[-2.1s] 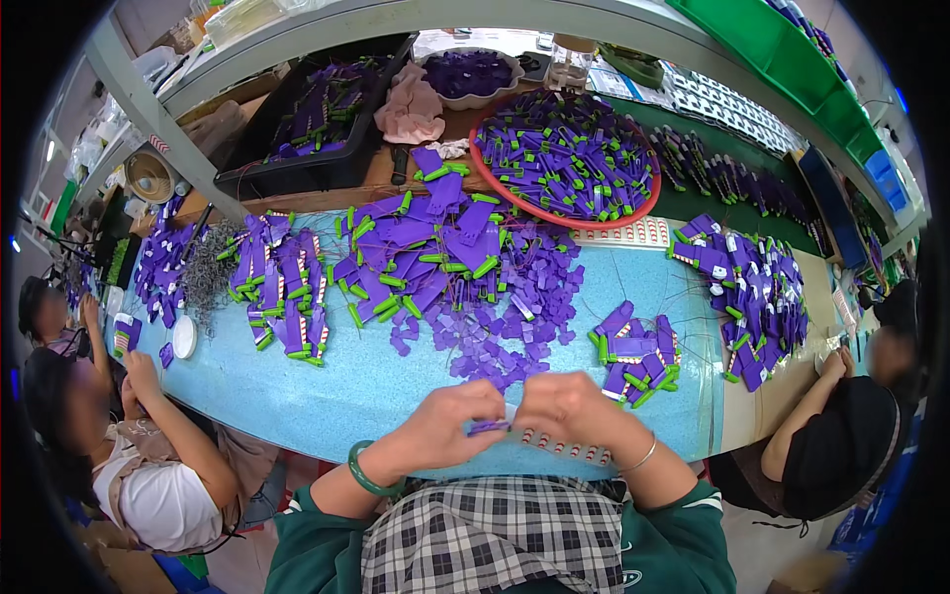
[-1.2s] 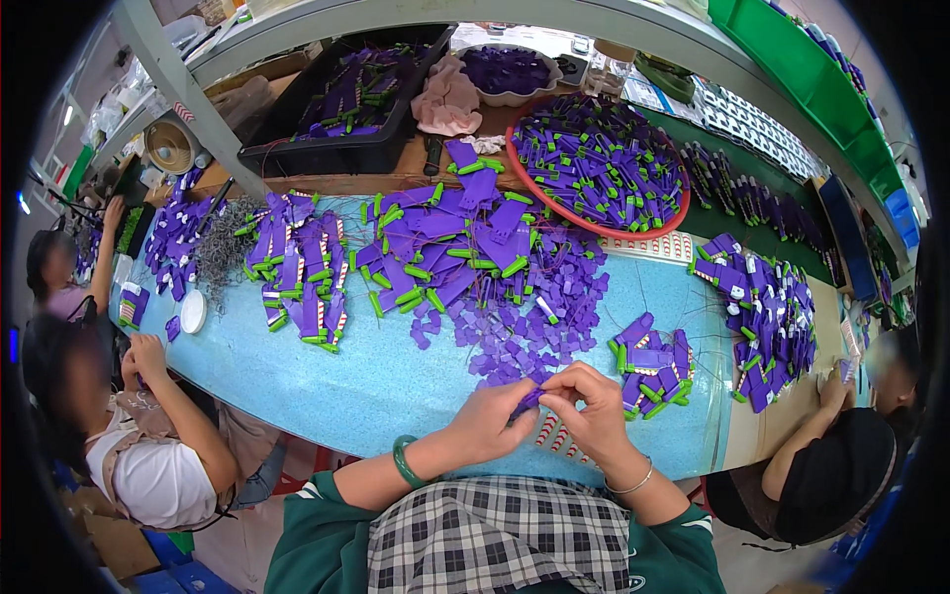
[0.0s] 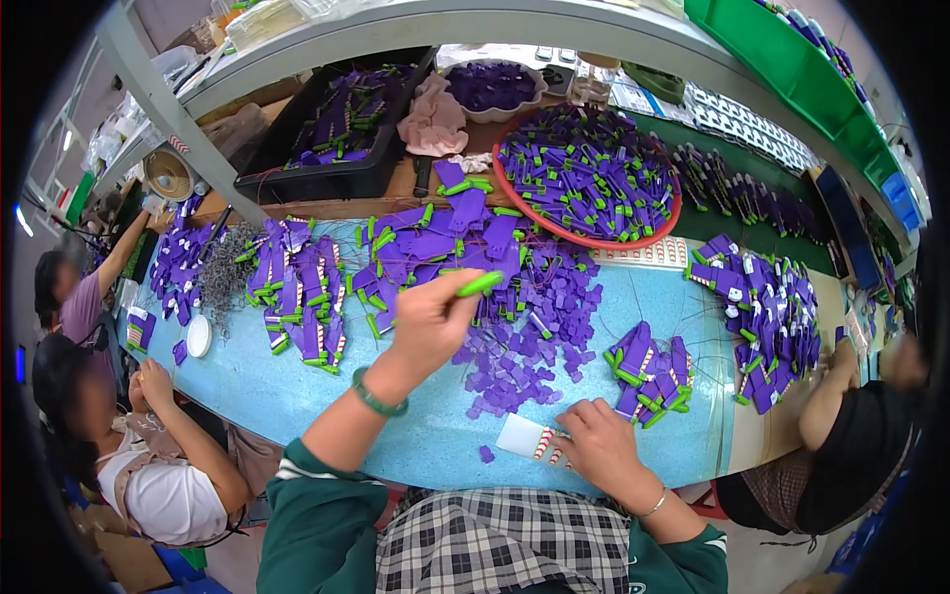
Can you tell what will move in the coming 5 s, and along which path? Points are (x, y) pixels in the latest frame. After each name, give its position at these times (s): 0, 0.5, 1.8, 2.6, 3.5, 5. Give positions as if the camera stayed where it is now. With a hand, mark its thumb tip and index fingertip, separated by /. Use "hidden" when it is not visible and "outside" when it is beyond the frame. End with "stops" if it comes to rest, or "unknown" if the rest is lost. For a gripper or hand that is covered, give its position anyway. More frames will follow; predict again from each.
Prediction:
purple toy part with green end: (472, 288) (500, 400) (515, 390) (521, 406) (526, 413) (577, 386)
left hand: (475, 291)/(484, 267) (511, 422)/(510, 396) (518, 404)/(533, 377) (535, 423)/(542, 401) (525, 429)/(520, 418) (532, 330)/(543, 321)
right hand: (557, 441)/(564, 427) (543, 434)/(540, 430) (532, 412)/(540, 407) (540, 414)/(552, 420) (558, 393)/(532, 376) (576, 402)/(572, 380)

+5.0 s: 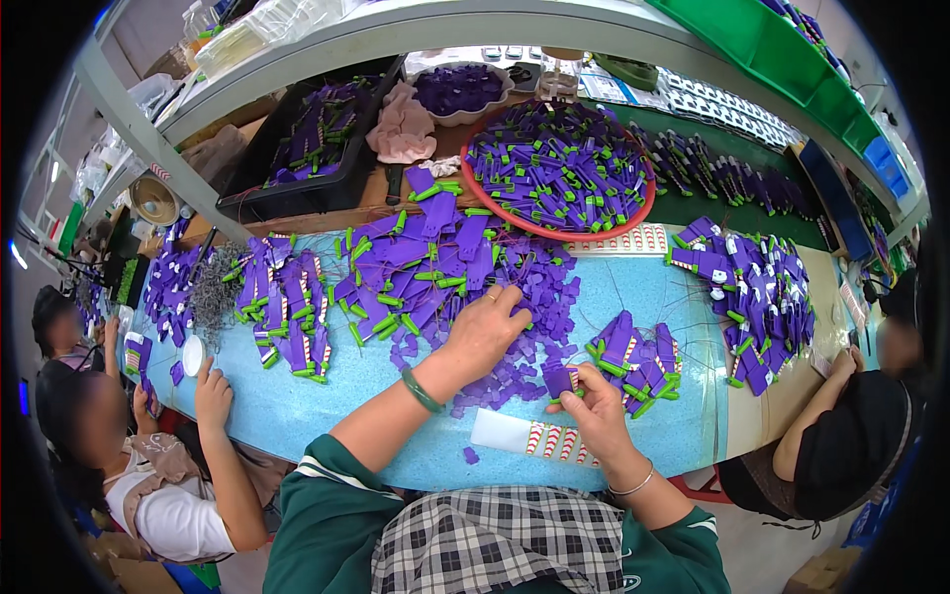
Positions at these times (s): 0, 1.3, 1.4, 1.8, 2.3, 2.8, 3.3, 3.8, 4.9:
purple toy part with green end: (560, 380) (507, 410) (501, 404) (498, 431) (410, 366) (515, 407) (511, 416) (547, 379) hidden
left hand: (511, 327)/(521, 318) (516, 418)/(519, 407) (515, 420)/(517, 408) (500, 445)/(497, 438) (411, 357)/(421, 349) (521, 417)/(520, 399) (521, 422)/(519, 423) (543, 375)/(545, 357) (360, 337)/(367, 326)
right hand: (560, 396)/(553, 374) (529, 427)/(520, 399) (519, 435)/(517, 399) (531, 434)/(528, 424) (563, 366)/(559, 360) (528, 406)/(537, 400) (520, 410)/(525, 402) (560, 390)/(566, 351) (469, 386)/(455, 357)

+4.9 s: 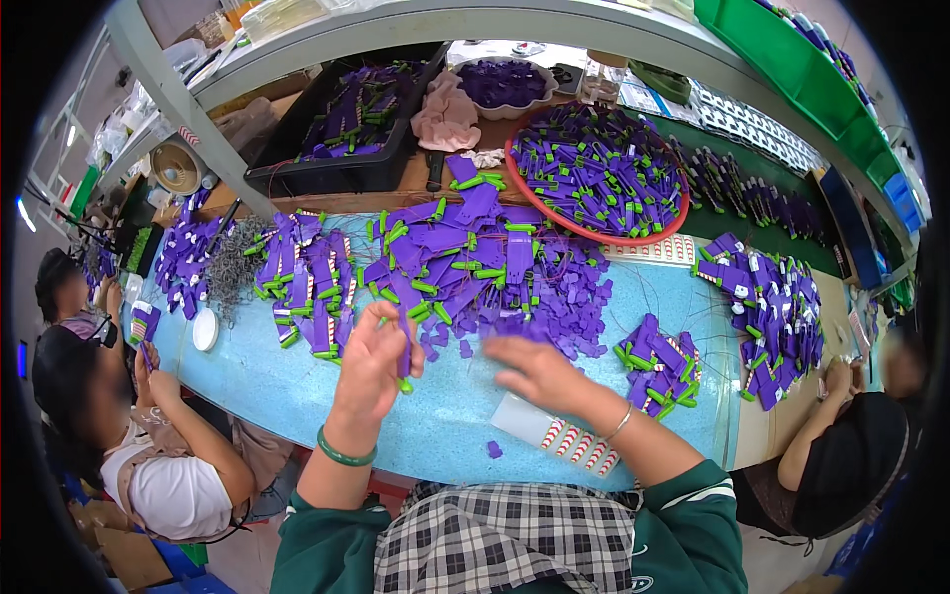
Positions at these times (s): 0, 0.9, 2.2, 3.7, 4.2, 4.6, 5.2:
purple toy part with green end: (404, 349) (458, 410) (463, 357) (523, 383) (524, 386) (530, 393) (548, 418)
white strip of red-and-white teeth stickers: (557, 437) (549, 392) (534, 409) hidden (566, 399) stops
red-and-white teeth sticker: hidden hidden (546, 411) (546, 389) (545, 392) (552, 401) (536, 418)
left hand: (397, 322)/(403, 312) (476, 408)/(483, 414) (477, 356)/(474, 332) (525, 397)/(539, 371) (527, 405)/(541, 375) (544, 414)/(551, 394) (550, 408)/(549, 444)
right hand: (498, 380)/(486, 350) (579, 419)/(572, 395) (560, 413)/(557, 390) (540, 402)/(549, 401) (538, 404)/(548, 401) (547, 405)/(561, 407) (524, 429)/(520, 408)

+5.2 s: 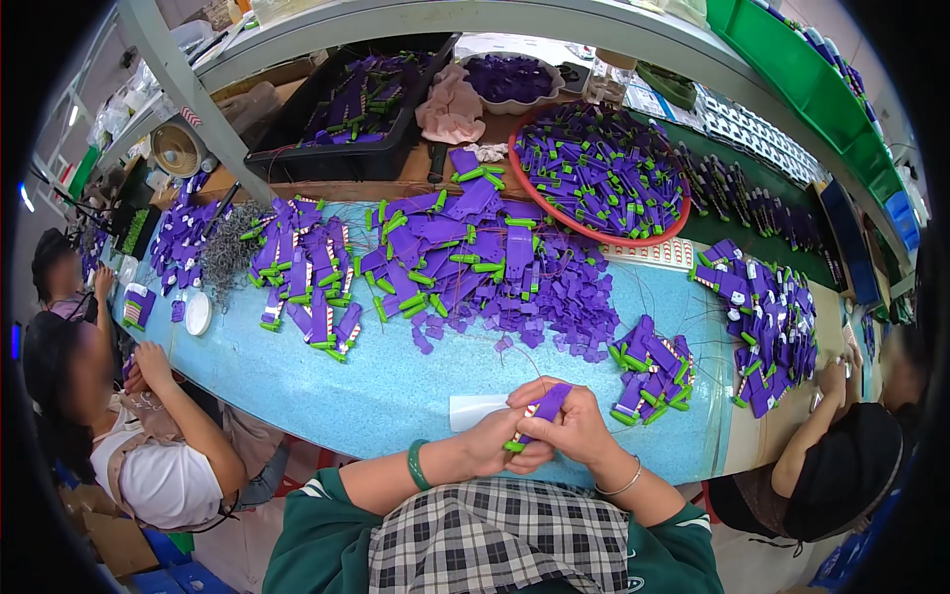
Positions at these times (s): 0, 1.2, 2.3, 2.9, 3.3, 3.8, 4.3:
purple toy part with green end: (542, 414) (539, 417) (562, 371) (513, 411) (494, 395) (449, 349) (507, 374)
left hand: (543, 404)/(542, 441) (520, 418)/(532, 415) (533, 371)/(535, 352) (528, 426)/(534, 412) (497, 414)/(494, 412) (454, 339)/(463, 331) (530, 375)/(525, 365)
right hand: (517, 425)/(514, 404) (555, 438)/(557, 458) (570, 392)/(577, 362) (533, 449)/(526, 419) (572, 385)/(577, 377) (594, 363)/(590, 354) (548, 397)/(546, 387)

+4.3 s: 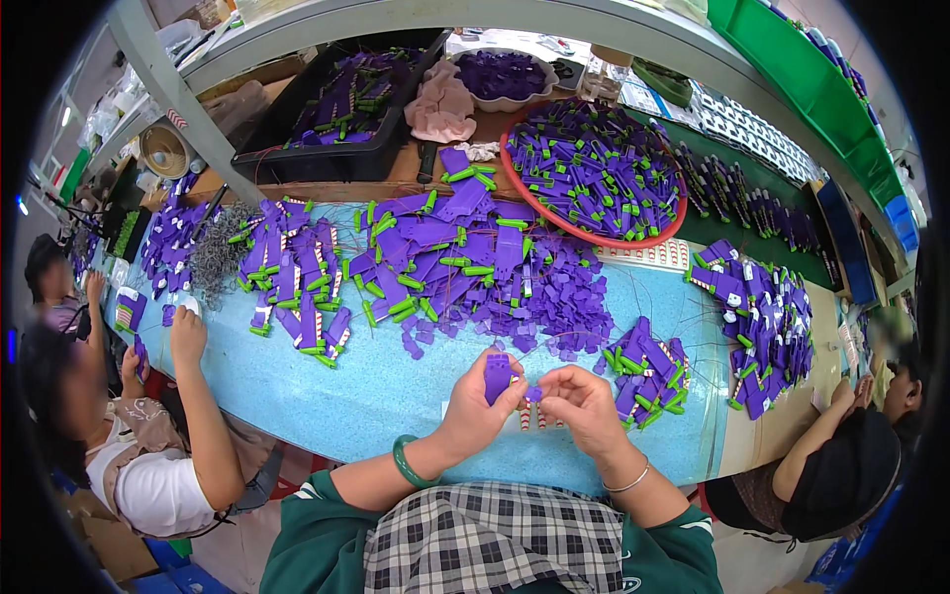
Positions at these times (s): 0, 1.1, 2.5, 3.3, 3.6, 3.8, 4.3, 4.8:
purple toy part with green end: (499, 380) (565, 410) hidden hidden hidden hidden hidden hidden
purple toy part with green end: hidden hidden (417, 316) (497, 397) (491, 386) (500, 385) stops
white strip of red-and-white teeth stickers: (524, 416) hidden (500, 424) (495, 406) stops
red-and-white teeth sticker: hidden hidden (520, 426) (539, 402) (523, 388) (532, 387) (529, 386) (528, 394)
left hand: (522, 381)/(516, 371) (570, 394)/(567, 387) (413, 311)/(436, 313) (513, 414)/(515, 412) (514, 402)/(516, 406) (510, 396)/(518, 376) (507, 398)/(522, 369) (519, 411)/(529, 381)
right hand: (541, 403)/(538, 393) (592, 383)/(596, 381) (525, 416)/(527, 409) (539, 411)/(539, 401) (533, 402)/(541, 383) (526, 402)/(533, 399) (521, 405)/(530, 399) (521, 408)/(531, 407)

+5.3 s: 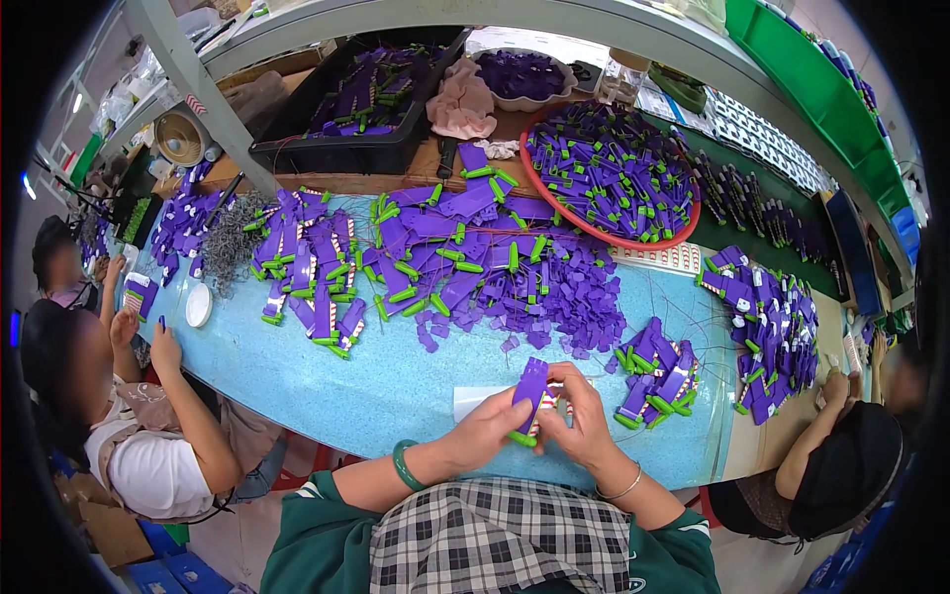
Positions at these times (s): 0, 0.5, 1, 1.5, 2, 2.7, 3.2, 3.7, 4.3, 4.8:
purple toy part with green end: (530, 399) (539, 408) (543, 429) (540, 420) (569, 373) (549, 406) (510, 418) (399, 330) (519, 398) (529, 409)
left hand: (530, 399)/(548, 407) (538, 409)/(531, 416) (524, 427)/(528, 434) (522, 419)/(530, 416) (525, 296)/(539, 289) (516, 410)/(523, 394) (518, 431)/(522, 417) (413, 324)/(418, 315) (526, 408)/(523, 397) (545, 414)/(543, 418)
right hand: (528, 414)/(538, 383) (570, 379)/(542, 365) (539, 398)/(543, 411) (566, 422)/(562, 426) (573, 387)/(568, 367) (568, 420)/(552, 394) (540, 436)/(528, 409) (546, 341)/(545, 339) (533, 392)/(539, 386) (538, 397)/(545, 396)

